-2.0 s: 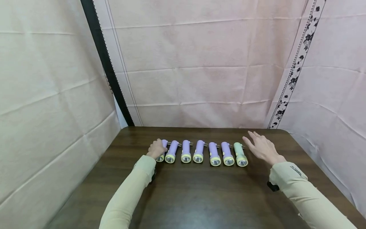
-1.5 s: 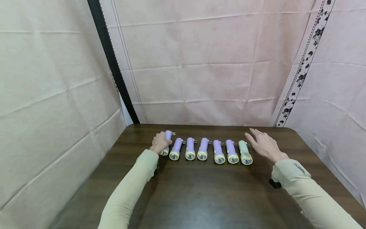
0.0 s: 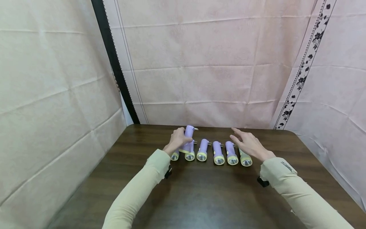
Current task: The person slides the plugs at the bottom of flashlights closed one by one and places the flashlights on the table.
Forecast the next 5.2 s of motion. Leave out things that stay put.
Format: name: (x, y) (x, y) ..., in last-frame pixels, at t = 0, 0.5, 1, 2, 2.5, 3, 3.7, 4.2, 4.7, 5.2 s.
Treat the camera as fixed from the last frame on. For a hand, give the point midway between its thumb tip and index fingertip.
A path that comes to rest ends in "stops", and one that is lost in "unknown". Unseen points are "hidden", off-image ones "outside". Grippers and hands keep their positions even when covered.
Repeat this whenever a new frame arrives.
purple flashlight with yellow rim: (187, 139) (192, 139) (198, 140) (205, 142) (206, 143) (187, 136) (171, 143) (169, 146) stops
purple flashlight with yellow rim: (176, 154) (176, 154) (176, 154) (176, 154) (176, 154) (176, 154) (176, 154) (176, 154) (176, 154) (182, 148)
left hand: (187, 136) (192, 136) (198, 137) (205, 141) (207, 141) (188, 133) (171, 137) (169, 142) (175, 137) (178, 142)
right hand: (230, 132) (226, 136) (220, 137) (216, 138) (215, 138) (218, 137) (225, 138) (228, 139) (228, 138) (232, 137)

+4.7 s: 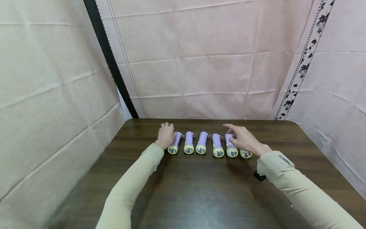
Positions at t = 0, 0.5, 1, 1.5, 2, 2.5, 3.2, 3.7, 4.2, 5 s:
purple flashlight with yellow rim: (175, 143) (177, 143) (181, 134) (188, 132) (196, 132) (203, 133) (204, 136) (186, 134) (176, 141) (177, 142)
left hand: (172, 131) (176, 137) (180, 130) (188, 130) (195, 129) (203, 131) (206, 133) (189, 129) (179, 133) (179, 136)
right hand: (226, 131) (230, 130) (231, 129) (227, 130) (219, 131) (215, 131) (214, 132) (214, 133) (215, 133) (220, 134)

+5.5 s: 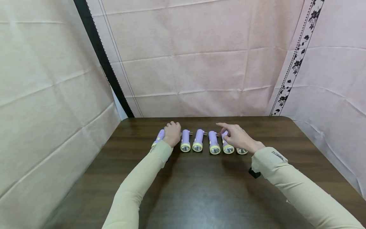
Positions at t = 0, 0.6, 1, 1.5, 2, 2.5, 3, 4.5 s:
purple flashlight with yellow rim: (185, 141) (187, 142) (192, 133) (195, 133) (198, 133) (197, 131) (197, 132) (181, 142)
left hand: (178, 130) (186, 135) (191, 127) (194, 127) (199, 128) (199, 127) (201, 128) (184, 133)
right hand: (219, 130) (226, 130) (223, 127) (218, 128) (212, 129) (211, 128) (209, 128) (216, 128)

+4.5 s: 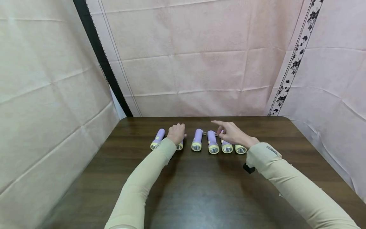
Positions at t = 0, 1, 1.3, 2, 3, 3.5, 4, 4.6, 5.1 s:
purple flashlight with yellow rim: (197, 140) (197, 140) (198, 140) (199, 130) (204, 130) (206, 132) (205, 133) (191, 140) (191, 142)
left hand: (183, 133) (189, 129) (199, 134) (199, 128) (206, 128) (208, 129) (206, 129) (195, 132) (193, 135)
right hand: (214, 128) (221, 127) (224, 128) (225, 126) (219, 128) (217, 127) (216, 127) (221, 127) (223, 128)

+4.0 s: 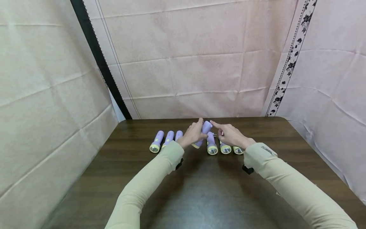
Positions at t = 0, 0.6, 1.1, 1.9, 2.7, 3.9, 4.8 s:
purple flashlight with yellow rim: (203, 134) (189, 141) (190, 143) (189, 139) stops
purple flashlight with yellow rim: (212, 144) (212, 144) (212, 144) (212, 144) (209, 139) (209, 134) (210, 133)
left hand: (204, 130) (193, 133) (192, 137) (202, 130) (209, 131) (210, 131) (211, 130)
right hand: (214, 128) (218, 128) (220, 129) (227, 126) (230, 126) (219, 130) (217, 128)

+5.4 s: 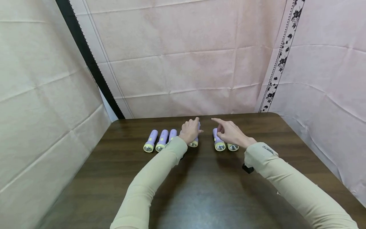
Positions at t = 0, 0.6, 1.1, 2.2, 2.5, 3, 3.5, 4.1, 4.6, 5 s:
purple flashlight with yellow rim: (218, 140) (218, 140) (218, 140) (217, 140) (212, 132) (210, 133) (211, 132) (212, 132) (209, 131) (204, 138)
left hand: (200, 127) (197, 134) (197, 136) (216, 135) (211, 128) (210, 130) (212, 129) (214, 129) (212, 126) (207, 130)
right hand: (214, 126) (216, 128) (219, 127) (227, 129) (226, 127) (222, 127) (221, 127) (220, 126) (220, 121) (221, 125)

